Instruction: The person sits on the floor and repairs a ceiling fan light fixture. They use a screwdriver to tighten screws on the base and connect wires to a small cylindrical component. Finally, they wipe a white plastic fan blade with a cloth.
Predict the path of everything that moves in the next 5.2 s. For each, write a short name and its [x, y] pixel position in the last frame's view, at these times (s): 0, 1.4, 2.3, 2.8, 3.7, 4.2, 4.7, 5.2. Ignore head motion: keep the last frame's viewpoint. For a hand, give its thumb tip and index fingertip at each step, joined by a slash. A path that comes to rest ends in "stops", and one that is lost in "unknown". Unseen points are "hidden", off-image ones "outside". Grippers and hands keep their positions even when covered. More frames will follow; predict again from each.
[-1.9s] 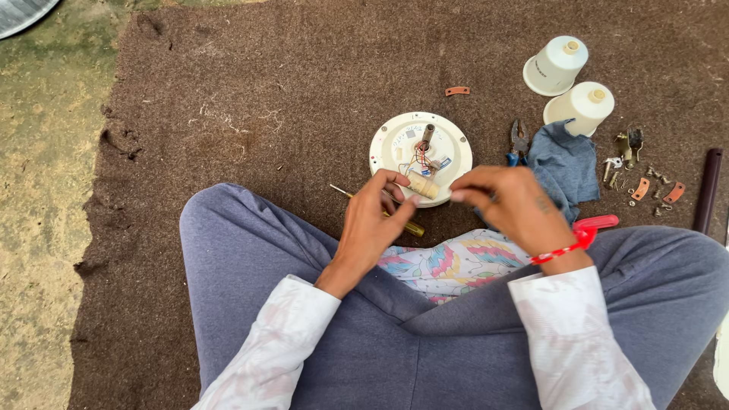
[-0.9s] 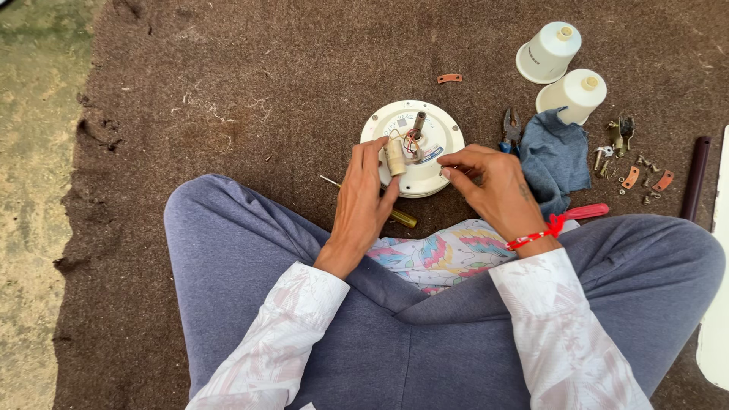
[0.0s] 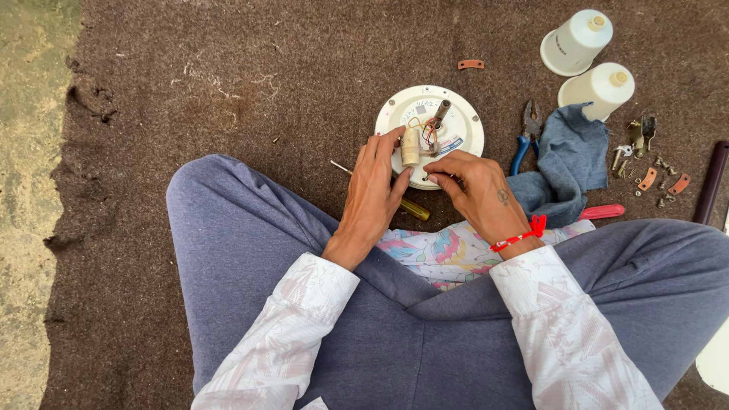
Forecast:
cream cylindrical capacitor: [410, 146] [407, 147] [404, 139] [409, 141] [427, 169] stops
left hand: [409, 171]/[402, 128] [411, 175]/[404, 128] [411, 174]/[405, 126] [411, 174]/[405, 127] [390, 168]/[379, 169] [407, 164]/[418, 186] [412, 167]/[413, 192] [414, 159]/[415, 189]
right hand: [434, 177]/[428, 166] [426, 181]/[431, 175] [428, 182]/[432, 175] [428, 180]/[429, 173] [437, 202]/[456, 216] [449, 174]/[432, 191] [444, 165]/[448, 187] [456, 156]/[434, 171]

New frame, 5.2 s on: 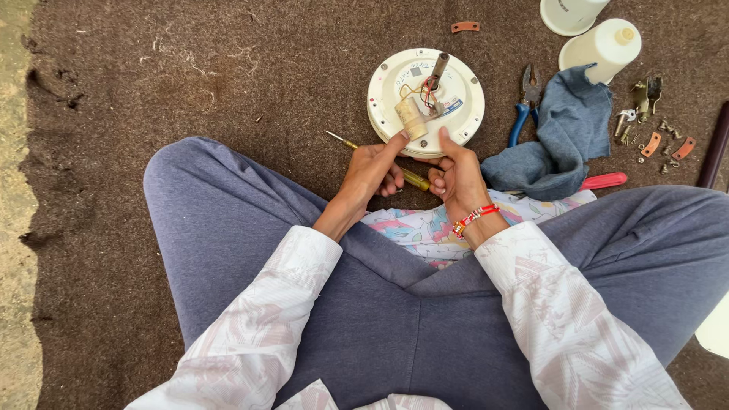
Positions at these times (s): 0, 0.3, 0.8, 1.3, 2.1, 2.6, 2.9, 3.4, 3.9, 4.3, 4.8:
cream cylindrical capacitor: [410, 118] [410, 118] [410, 118] [410, 118] [410, 118] [410, 118] [410, 118] [406, 128] [393, 114] stops
left hand: [403, 134]/[405, 165] [408, 132]/[413, 164] [412, 136]/[408, 172] [400, 130]/[414, 159] [406, 126]/[410, 161] [393, 128]/[384, 173] [382, 117]/[375, 155] [381, 118]/[387, 148] [365, 121]/[368, 127] [389, 143]/[367, 118] [405, 139]/[364, 113]
right hand: [446, 128]/[425, 145] [448, 130]/[425, 142] [448, 132]/[436, 148] [452, 135]/[426, 150] [455, 125]/[432, 144] [440, 143]/[455, 175] [442, 143]/[455, 175] [432, 149]/[443, 153] [407, 158]/[399, 143] [431, 165]/[441, 159] [427, 175]/[439, 172]

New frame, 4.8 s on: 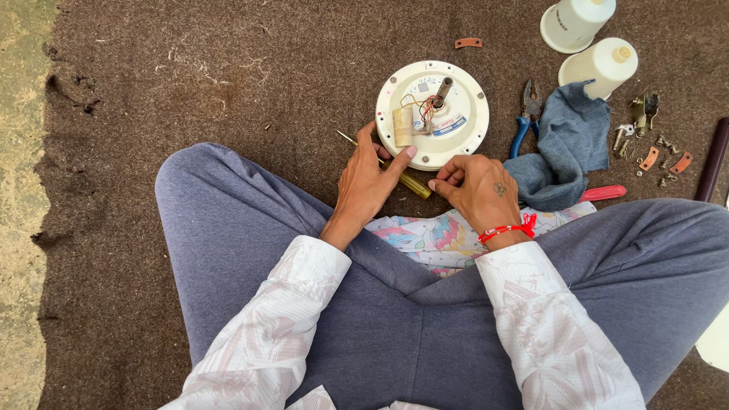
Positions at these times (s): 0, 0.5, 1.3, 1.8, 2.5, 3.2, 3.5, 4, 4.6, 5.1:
yellow-handled screwdriver: [403, 179] [403, 179] [407, 179] [466, 104] [457, 103] [456, 104] [455, 105] [453, 105] [451, 107] [456, 112]
left hand: [412, 150]/[371, 122] [395, 141]/[377, 122] [399, 158]/[401, 148] [468, 125]/[462, 102] [449, 131]/[443, 106] [453, 131]/[442, 109] [452, 130]/[441, 110] [452, 132]/[441, 111] [418, 132]/[445, 104] [458, 131]/[450, 101]
right hand: [432, 186]/[444, 182] [428, 186]/[441, 185] [436, 191]/[440, 181] [461, 72]/[485, 45] [466, 81]/[477, 78] [469, 82]/[479, 80] [467, 81]/[478, 82] [464, 81]/[476, 83] [456, 89]/[472, 86] [454, 93]/[482, 89]

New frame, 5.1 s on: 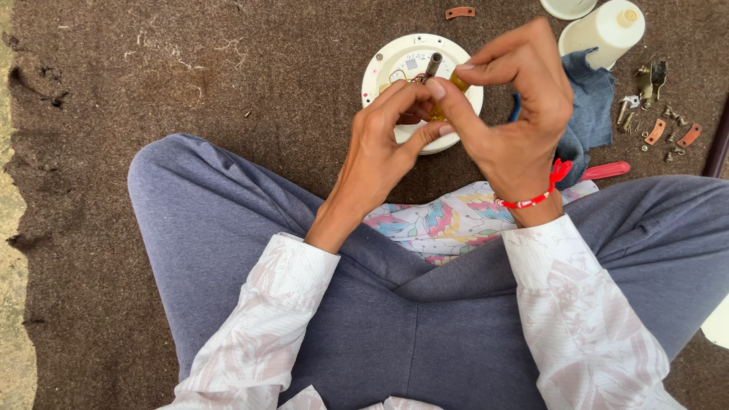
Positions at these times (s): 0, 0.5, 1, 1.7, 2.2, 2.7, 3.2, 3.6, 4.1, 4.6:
yellow-handled screwdriver: [440, 110] [443, 112] [448, 110] [436, 99] [441, 111] [445, 110] [434, 108] [441, 112] [447, 125] [431, 136]
left hand: [447, 125]/[438, 90] [448, 130]/[438, 98] [452, 127]/[446, 86] [426, 107]/[435, 84] [447, 124]/[446, 80] [448, 128]/[444, 80] [417, 110]/[439, 88] [414, 111]/[438, 75] [381, 114]/[398, 132] [397, 141]/[394, 147]
right hand: [440, 83]/[473, 78] [445, 79]/[477, 72] [452, 76]/[470, 53] [457, 84]/[462, 76] [443, 81]/[471, 79] [447, 85]/[480, 74] [444, 87]/[454, 80] [439, 82]/[472, 82] [445, 91]/[487, 98] [452, 114]/[456, 91]

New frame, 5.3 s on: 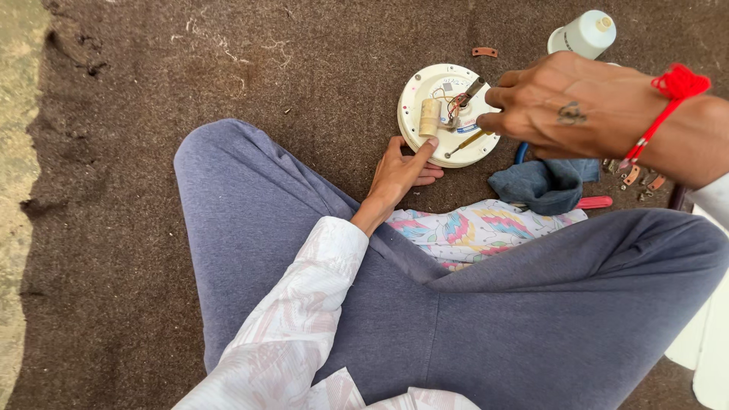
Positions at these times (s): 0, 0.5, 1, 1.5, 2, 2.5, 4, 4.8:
yellow-handled screwdriver: [476, 137] [478, 138] [471, 139] stops
right hand: [526, 135]/[476, 110] [536, 127]/[485, 111] [535, 118]/[477, 119] [523, 143]/[510, 134] [477, 144]/[477, 135] [500, 155]/[482, 133] [498, 158]/[491, 139] [508, 155]/[521, 136]

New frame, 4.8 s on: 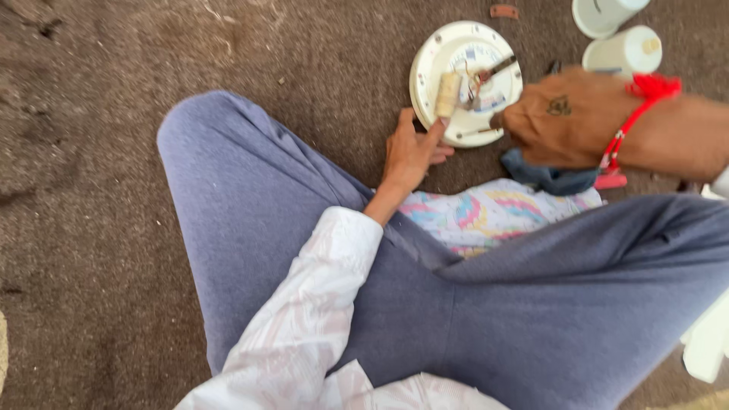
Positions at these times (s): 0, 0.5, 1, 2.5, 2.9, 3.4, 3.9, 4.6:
yellow-handled screwdriver: [484, 130] [473, 139] [470, 133] [504, 138] [512, 120] [502, 136] [494, 128] [490, 123]
left hand: [444, 119]/[427, 115] [445, 123]/[429, 116] [444, 119]/[430, 115] [453, 120]/[432, 117] [469, 125]/[455, 132] [445, 110]/[449, 112] stops
right hand: [526, 145]/[540, 125] [513, 139]/[496, 110] [514, 148]/[486, 123] [533, 146]/[512, 101] [572, 131]/[551, 114] [570, 143]/[523, 122] [550, 140]/[520, 118] [537, 126]/[519, 110]

